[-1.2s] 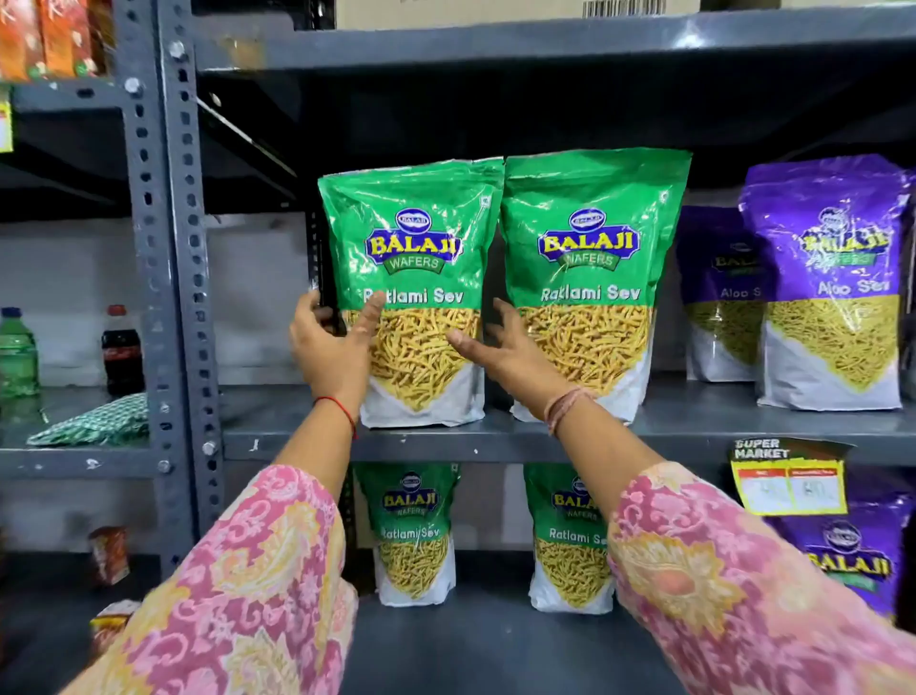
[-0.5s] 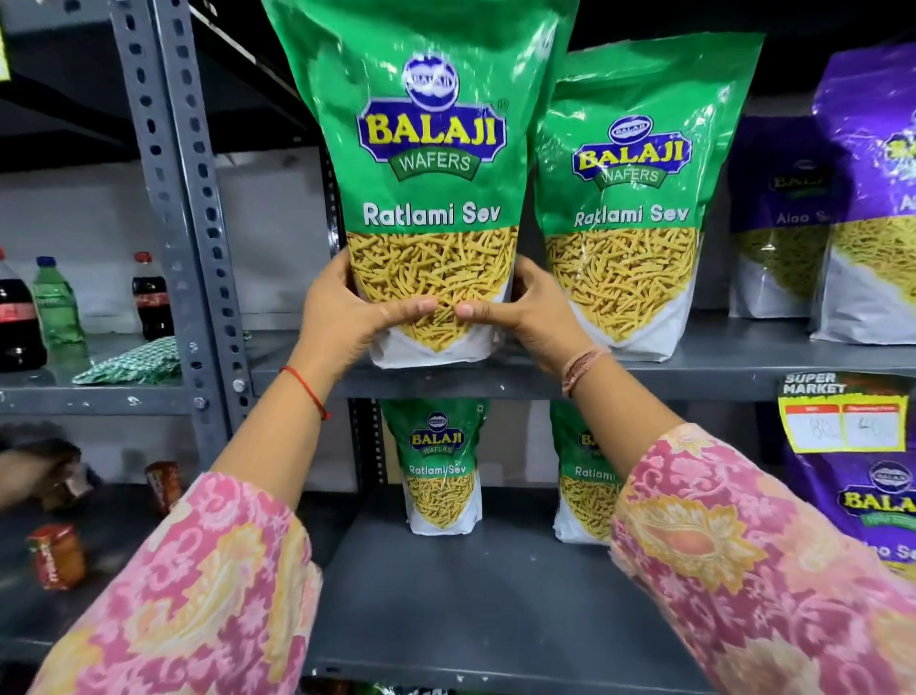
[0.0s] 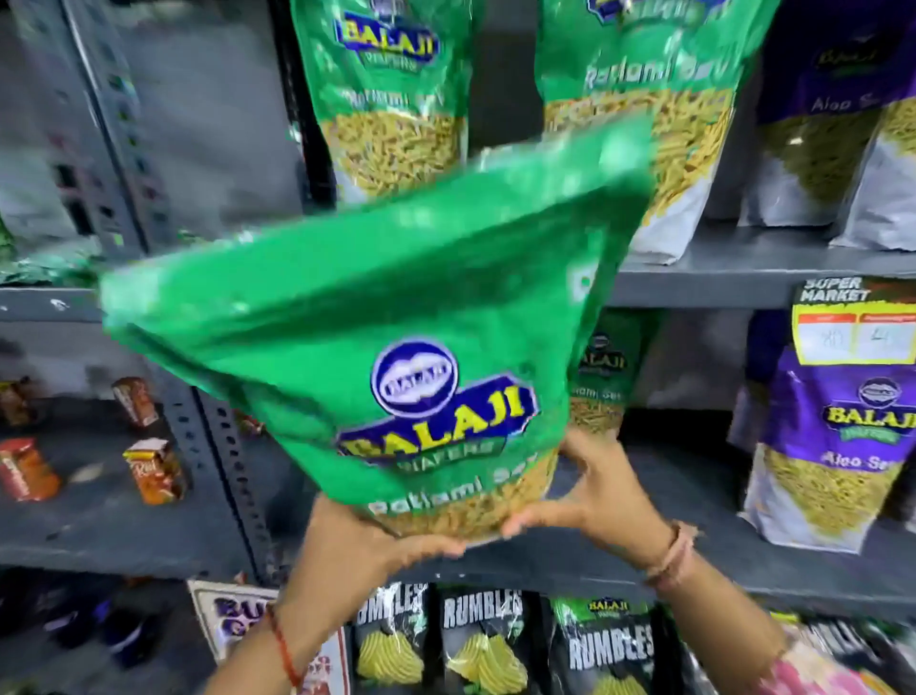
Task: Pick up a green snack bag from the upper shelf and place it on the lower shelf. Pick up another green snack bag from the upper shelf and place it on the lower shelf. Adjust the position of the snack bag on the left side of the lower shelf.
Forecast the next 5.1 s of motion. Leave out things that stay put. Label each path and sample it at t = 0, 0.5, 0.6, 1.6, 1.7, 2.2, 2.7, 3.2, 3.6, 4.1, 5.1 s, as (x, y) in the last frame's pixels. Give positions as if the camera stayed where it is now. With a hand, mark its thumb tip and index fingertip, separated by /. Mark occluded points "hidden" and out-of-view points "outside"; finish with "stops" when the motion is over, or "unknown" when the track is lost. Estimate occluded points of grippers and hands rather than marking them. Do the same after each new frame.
green Balaji Ratlami Sev bag: (422, 380) (433, 410) (432, 409) (439, 412) stops
green Balaji Ratlami Sev bag: (641, 86) (641, 86) (641, 86) (636, 70) (644, 61) (688, 364) (584, 430) stops
green Balaji Ratlami Sev bag: (389, 83) (389, 83) (389, 83) (389, 83) (389, 83) (389, 83) (389, 83) (389, 83) (389, 83) (378, 75) (335, 65)
left hand: (466, 565)/(426, 500) (431, 497)/(426, 465) (429, 494)/(421, 464) (595, 200)/(587, 171) (597, 198)/(592, 159) (618, 522)/(600, 461) (553, 500)/(542, 450) (525, 472)/(518, 485) (365, 137)/(340, 143) (376, 192)/(377, 177) (260, 101)/(222, 86)
right hand: (500, 524)/(496, 414) (459, 489)/(463, 452) (453, 489)/(459, 454) (643, 177)/(661, 172) (648, 176)/(670, 167) (655, 530)/(702, 500) (577, 507)/(605, 475) (572, 498)/(617, 470) (443, 129)/(501, 91) (418, 181)/(413, 160) (415, 167)/(506, 102)

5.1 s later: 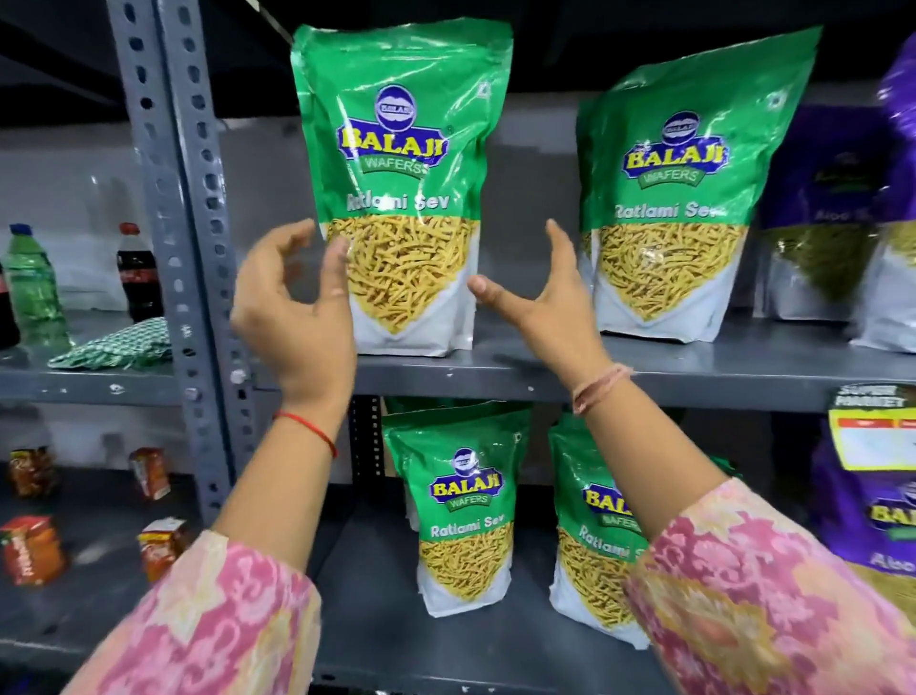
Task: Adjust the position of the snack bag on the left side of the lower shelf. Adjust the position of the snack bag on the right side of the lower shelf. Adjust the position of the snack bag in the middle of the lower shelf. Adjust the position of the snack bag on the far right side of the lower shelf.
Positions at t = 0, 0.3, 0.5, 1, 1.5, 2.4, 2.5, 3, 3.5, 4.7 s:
green Balaji Ratlami Sev bag: (464, 506) (464, 506) (464, 506) (464, 506) (464, 506) (464, 506) (463, 498) (436, 497) (416, 526) (406, 529)
green Balaji Ratlami Sev bag: (601, 527) (601, 527) (601, 527) (601, 527) (601, 527) (601, 527) (601, 527) (601, 527) (601, 527) (662, 535)
green Balaji Ratlami Sev bag: (676, 193) (676, 193) (664, 195) (705, 149) (711, 187) (685, 303) stops
left hand: (347, 233)/(313, 219) (619, 238)/(559, 221) (625, 279)/(618, 288) (687, 268)/(651, 256) (752, 313)/(660, 302) (468, 549)/(412, 523) (461, 575)/(424, 534) (409, 584)/(407, 545) (395, 625)/(391, 580) (639, 663)/(614, 611)
right hand: (469, 280)/(546, 222) (654, 248)/(753, 209) (653, 284)/(702, 260) (722, 260)/(732, 233) (742, 302)/(751, 275) (492, 563)/(524, 530) (477, 577)/(519, 530) (449, 597)/(471, 561) (432, 627)/(461, 589) (678, 661)/(675, 608)

